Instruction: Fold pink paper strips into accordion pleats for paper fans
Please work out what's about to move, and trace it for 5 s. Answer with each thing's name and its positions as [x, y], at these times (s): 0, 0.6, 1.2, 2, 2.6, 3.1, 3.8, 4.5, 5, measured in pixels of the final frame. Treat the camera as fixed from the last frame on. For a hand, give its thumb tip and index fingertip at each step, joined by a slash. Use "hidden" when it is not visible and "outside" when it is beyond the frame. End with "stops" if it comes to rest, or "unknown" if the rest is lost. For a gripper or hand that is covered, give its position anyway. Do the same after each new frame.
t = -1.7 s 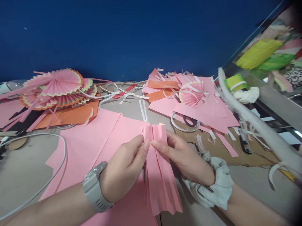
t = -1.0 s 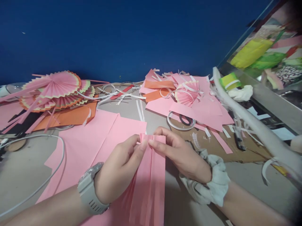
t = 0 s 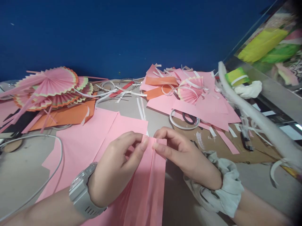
pleated pink paper: [147, 181] [148, 182] [147, 182] [159, 185] [158, 188] [159, 189] [154, 188] [159, 193] [169, 193]
left hand: [147, 141]/[148, 146] [146, 146]/[148, 148] [146, 145]/[149, 148] [156, 167]/[158, 157] [155, 167]/[159, 156] [155, 168]/[158, 162] [151, 164]/[161, 165] [151, 170]/[168, 157] [156, 172]/[168, 162]
right hand: [153, 144]/[159, 147] [154, 147]/[159, 150] [152, 144]/[159, 151] [164, 179]/[171, 176] [167, 181]/[166, 176] [172, 182]/[168, 177] [173, 170]/[169, 169] [168, 175]/[168, 173] [167, 170]/[182, 169]

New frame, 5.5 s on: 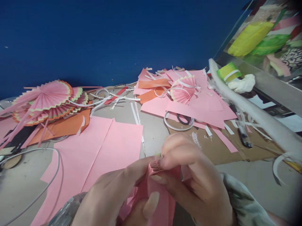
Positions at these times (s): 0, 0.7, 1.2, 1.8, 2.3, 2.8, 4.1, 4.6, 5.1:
pleated pink paper: [161, 204] [152, 191] [144, 188] [136, 185] [138, 185] [145, 187] [143, 188] [143, 179] [138, 170]
left hand: [154, 189]/[161, 161] [143, 157]/[151, 144] [143, 154]/[151, 147] [139, 157]/[149, 149] [138, 158]/[150, 147] [136, 166]/[143, 144] unknown
right hand: [155, 171]/[162, 171] [148, 148]/[146, 142] [145, 147]/[140, 144] [147, 154]/[144, 148] [146, 154]/[149, 150] [146, 151]/[147, 155] [145, 151]/[147, 155] [154, 137]/[155, 143] unknown

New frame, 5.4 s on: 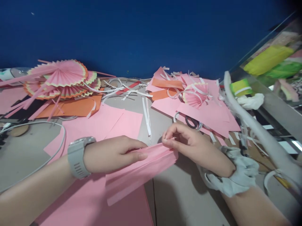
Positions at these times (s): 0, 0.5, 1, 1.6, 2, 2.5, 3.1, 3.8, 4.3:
pleated pink paper: [143, 168] [144, 162] [146, 159] [149, 165] [147, 171] [144, 172] [144, 151] [144, 154] [143, 143]
left hand: [146, 153]/[145, 161] [132, 147]/[134, 154] [129, 142]/[134, 142] [139, 155]/[144, 153] [135, 152]/[137, 165] [137, 160]/[139, 164] [132, 149]/[136, 144] [138, 154]/[145, 147] [124, 135]/[127, 138]
right hand: [165, 139]/[169, 141] [157, 145]/[155, 146] [160, 145]/[158, 150] [149, 150]/[150, 153] [150, 156]/[145, 157] [147, 158]/[142, 156] [157, 145]/[155, 143] [155, 146]/[151, 149] [166, 135]/[167, 140]

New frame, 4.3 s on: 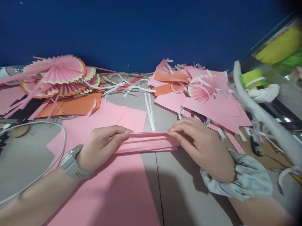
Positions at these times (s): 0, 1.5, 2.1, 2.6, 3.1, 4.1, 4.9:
pleated pink paper: [147, 142] [150, 169] [155, 170] [160, 171] [163, 179] [149, 187] [152, 177]
left hand: [127, 134]/[130, 137] [152, 147]/[147, 157] [155, 145]/[156, 154] [161, 153]/[167, 159] [169, 157]/[166, 170] [162, 163]/[165, 173] [169, 169]/[159, 163]
right hand: [172, 132]/[173, 138] [170, 145]/[166, 138] [168, 142]/[167, 142] [168, 145]/[171, 147] [175, 141]/[166, 125] [169, 162]/[161, 144] [164, 165]/[159, 167]

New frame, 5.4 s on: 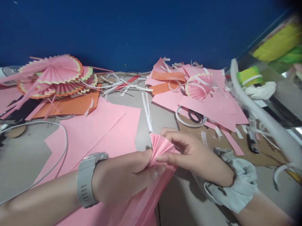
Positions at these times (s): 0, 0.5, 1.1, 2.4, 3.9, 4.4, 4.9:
pleated pink paper: [147, 187] [145, 188] [147, 163] [147, 165] [143, 172] [154, 158] [151, 148]
right hand: [157, 158]/[165, 155] [163, 147]/[164, 146] [166, 135]/[165, 131] [167, 135]/[166, 134] [161, 138]/[158, 143] [174, 128]/[176, 133] [166, 138]/[165, 141]

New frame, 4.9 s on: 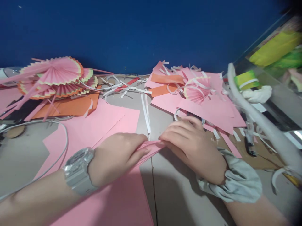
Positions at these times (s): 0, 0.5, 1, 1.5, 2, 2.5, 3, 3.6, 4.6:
pleated pink paper: [149, 149] [152, 151] [156, 142] [154, 143] [151, 144] [146, 153] [144, 156] [142, 158] [139, 168]
left hand: [151, 147]/[142, 153] [149, 155]/[144, 154] [127, 144]/[123, 152] [124, 140]/[123, 148] [124, 142]/[123, 145] [132, 160]/[132, 133] [128, 157]/[130, 152] [125, 156]/[126, 158] [126, 168]/[128, 171]
right hand: [164, 139]/[163, 143] [162, 143]/[159, 144] [164, 139]/[161, 140] [165, 138]/[161, 141] [162, 140]/[158, 144] [156, 148]/[154, 151] [155, 149]/[155, 152] [156, 151]/[154, 154] [148, 157]/[151, 164]

